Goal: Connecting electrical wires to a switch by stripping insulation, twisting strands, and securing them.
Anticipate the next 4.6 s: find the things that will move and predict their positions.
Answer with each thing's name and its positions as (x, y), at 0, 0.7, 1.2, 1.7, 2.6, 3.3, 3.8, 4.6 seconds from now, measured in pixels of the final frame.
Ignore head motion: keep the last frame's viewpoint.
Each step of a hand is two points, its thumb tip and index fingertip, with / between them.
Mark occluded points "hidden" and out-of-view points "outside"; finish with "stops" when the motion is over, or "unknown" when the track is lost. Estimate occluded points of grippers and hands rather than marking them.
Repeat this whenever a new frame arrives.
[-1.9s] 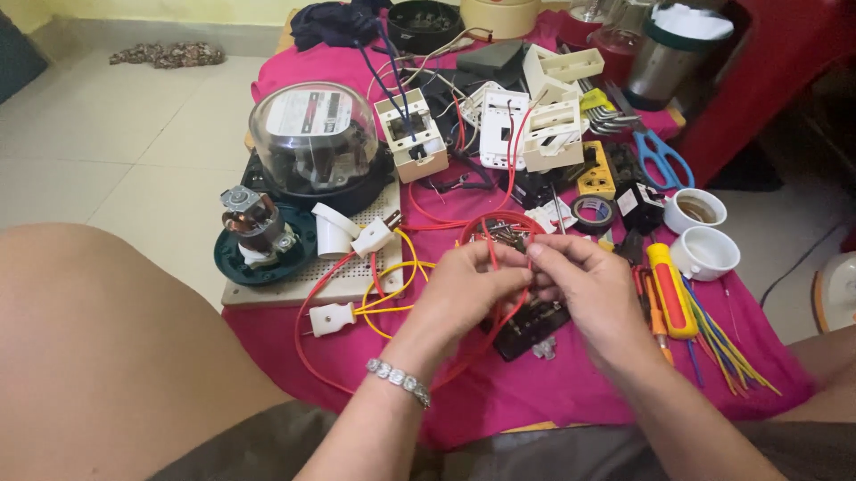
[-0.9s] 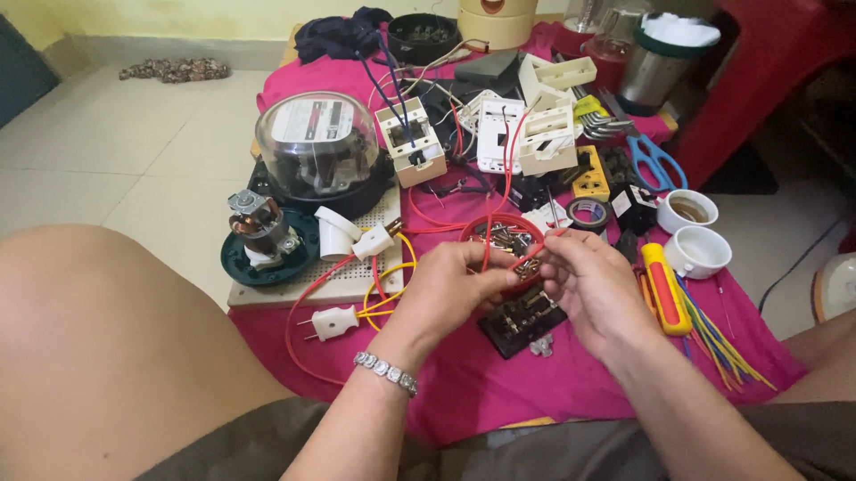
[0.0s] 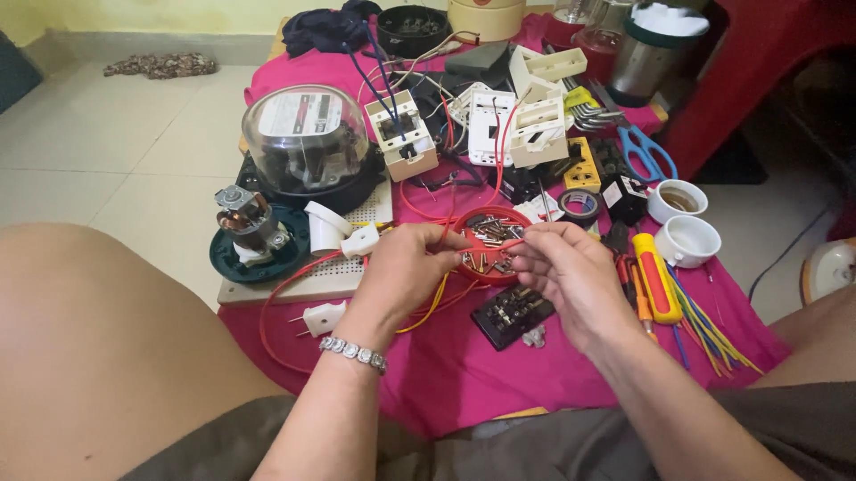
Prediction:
left hand: (454, 263)/(464, 250) (441, 254)/(452, 240) (449, 254)/(459, 239) (443, 252)/(452, 238) (467, 259)/(472, 258) (472, 249)/(479, 246) (469, 243)/(476, 239) (466, 245)/(473, 245)
right hand: (529, 233)/(527, 231) (528, 257)/(524, 261) (537, 256)/(533, 263) (523, 257)/(520, 264) (524, 256)/(521, 264) (526, 249)/(523, 257) stops

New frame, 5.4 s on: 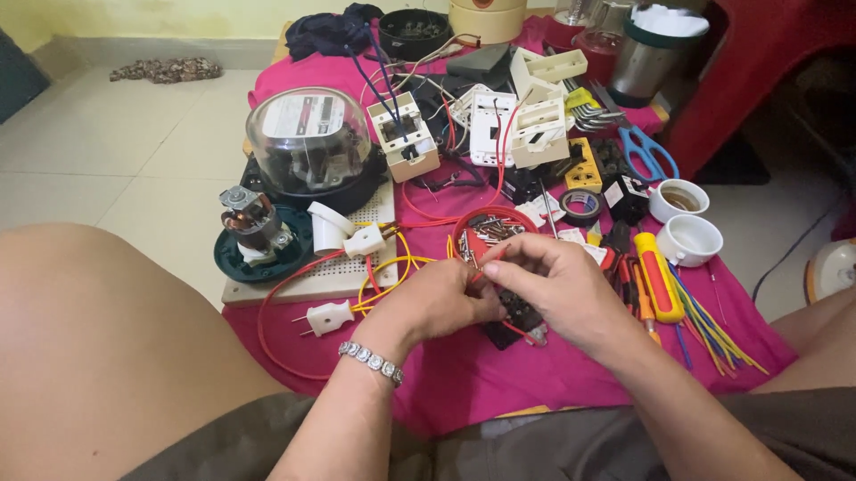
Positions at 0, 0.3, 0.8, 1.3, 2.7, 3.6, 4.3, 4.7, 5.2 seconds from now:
red electrical wire: (479, 274) (486, 272) (500, 317) (508, 268) (501, 262) (495, 273) stops
left hand: (493, 311)/(481, 319) (495, 312)/(485, 320) (505, 274)/(513, 289) (495, 276)/(501, 279) (483, 272)/(489, 272) (476, 274)/(481, 274) stops
right hand: (493, 274)/(487, 259) (506, 256)/(501, 248) (515, 252)/(511, 245) (524, 254)/(519, 255) (522, 261)/(515, 263) (517, 274)/(511, 275) stops

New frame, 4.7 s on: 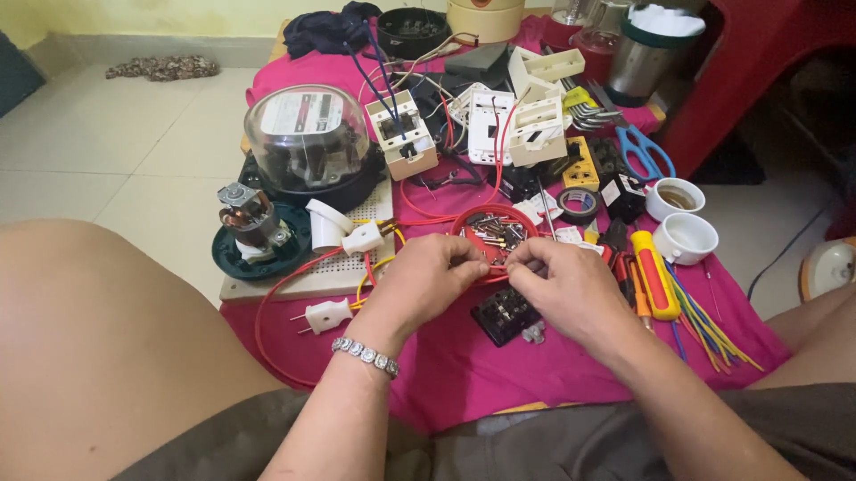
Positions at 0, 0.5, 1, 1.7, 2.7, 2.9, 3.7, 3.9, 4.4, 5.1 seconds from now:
red electrical wire: (495, 274) (493, 274) (493, 276) (493, 274) (491, 273) (492, 273) (496, 260) (501, 268) (497, 269) (463, 287)
left hand: (476, 272)/(482, 272) (474, 268)/(478, 269) (477, 271)/(483, 271) (474, 269)/(479, 269) (472, 268)/(477, 266) (474, 267)/(477, 269) (478, 263)/(484, 262) (475, 262)/(484, 259) (477, 265)/(481, 262) (452, 250)/(456, 248)
right hand: (515, 275)/(512, 277) (518, 275)/(509, 274) (519, 274)/(509, 275) (514, 271)/(506, 274) (513, 276)/(505, 276) (513, 273)/(506, 272) (508, 253)/(505, 264) (520, 244)/(505, 258) (511, 248)/(507, 263) (529, 250)/(526, 243)

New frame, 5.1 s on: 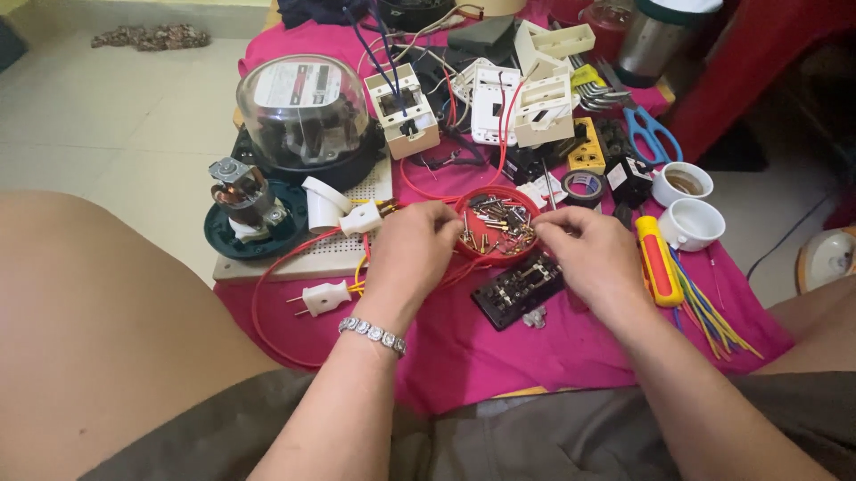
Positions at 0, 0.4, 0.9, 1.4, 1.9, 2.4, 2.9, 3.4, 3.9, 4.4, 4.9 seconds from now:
red electrical wire: (468, 269) (465, 271) (454, 277) (450, 280) (442, 286) stops
long screwdriver with red handle: (550, 190) (550, 190) (550, 190) (550, 190) (550, 190) (588, 220) (524, 260) (540, 250) (545, 247) (552, 250) (559, 253)
small brass terminal: hidden hidden (496, 221) (497, 205) (458, 196) (452, 197) (413, 192) (436, 191) (441, 191) (448, 196) (455, 204)
left hand: (458, 231)/(461, 229) (457, 241)/(457, 234) (453, 234)/(456, 227) (493, 211)/(497, 189) (462, 199)/(455, 198) (449, 203)/(445, 196) (419, 179)/(412, 179) (429, 180)/(431, 185) (433, 183)/(436, 185) (440, 194)/(444, 192) (449, 197)/(449, 196)
right hand: (536, 231)/(533, 225) (508, 229)/(502, 220) (511, 225)/(510, 219) (505, 203)/(502, 207) (570, 245)/(574, 251) (588, 234)/(591, 244) (538, 273)/(522, 279) (555, 268)/(541, 271) (560, 263)/(546, 269) (563, 266)/(543, 280) (558, 276)/(553, 274)

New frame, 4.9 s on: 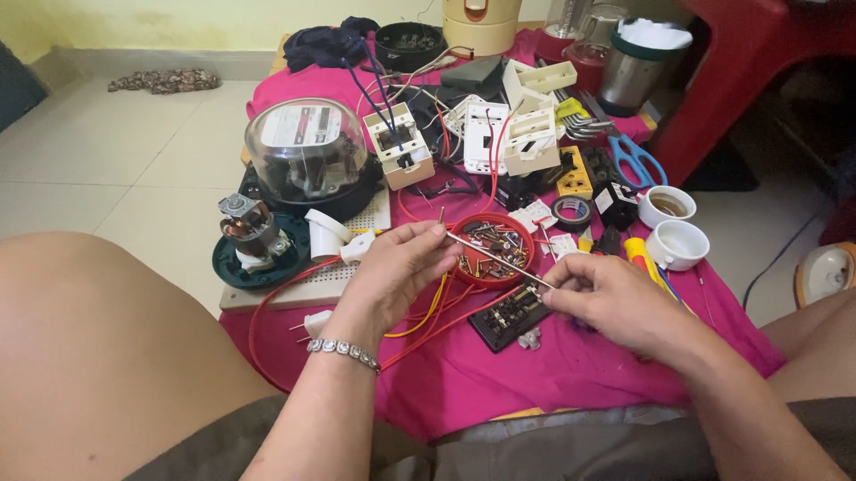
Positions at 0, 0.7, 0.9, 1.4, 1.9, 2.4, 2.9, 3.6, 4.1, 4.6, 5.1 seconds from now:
red electrical wire: (435, 318) (435, 323) (435, 323) (434, 327) (433, 327) (431, 329) (443, 249) (444, 255) (445, 256) (463, 304) (501, 328)
long screwdriver with red handle: (538, 279) (526, 288) (530, 291) (520, 292) (518, 291) (519, 288) (565, 328) (554, 312) stops
small brass terminal: (445, 232) (462, 245) (463, 246) (471, 258) (476, 262) (478, 267) (494, 266) (510, 278) (504, 278) (528, 263) (522, 263)
left hand: (439, 226)/(440, 226) (457, 238)/(458, 238) (461, 240)/(461, 241) (466, 251)/(467, 252) (474, 257)/(473, 258) (472, 258)/(474, 263) (489, 263)/(491, 267) (505, 282)/(500, 293) (499, 279)/(500, 292) (463, 277)/(453, 268) (495, 285)/(500, 277)
right hand: (547, 301)/(542, 299) (541, 296)/(541, 312) (539, 303)/(537, 310) (541, 298)/(537, 321) (541, 293)/(531, 304) (538, 307)/(533, 298) (530, 255)/(515, 265) (514, 274)/(512, 268) (514, 276)/(511, 268) (537, 255)/(539, 253) (533, 253)/(533, 252)

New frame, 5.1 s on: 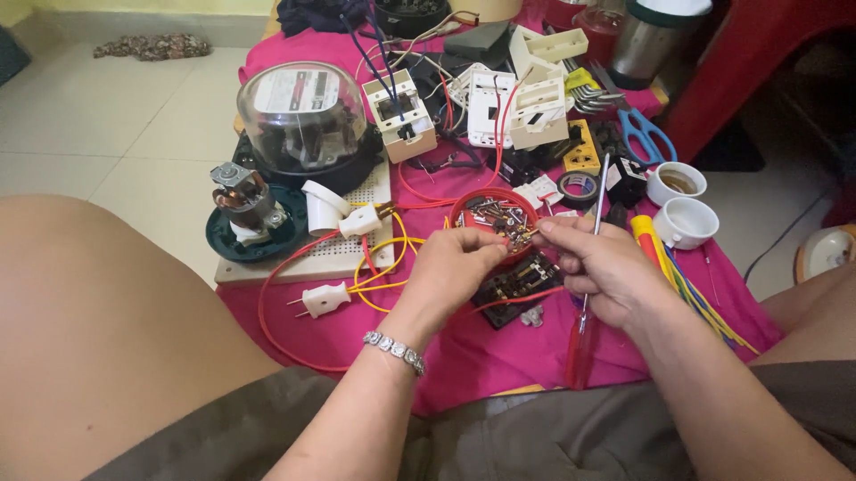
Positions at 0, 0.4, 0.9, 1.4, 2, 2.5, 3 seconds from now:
small brass terminal: (528, 234) (526, 236) (526, 234) (521, 235) (518, 234) (515, 242) (511, 245)
right hand: (541, 223)/(540, 222) (541, 221)/(539, 222) (538, 221)/(539, 224) (533, 222)/(533, 226) (530, 225)/(529, 228) (528, 230)/(524, 229) (524, 236)/(522, 237)

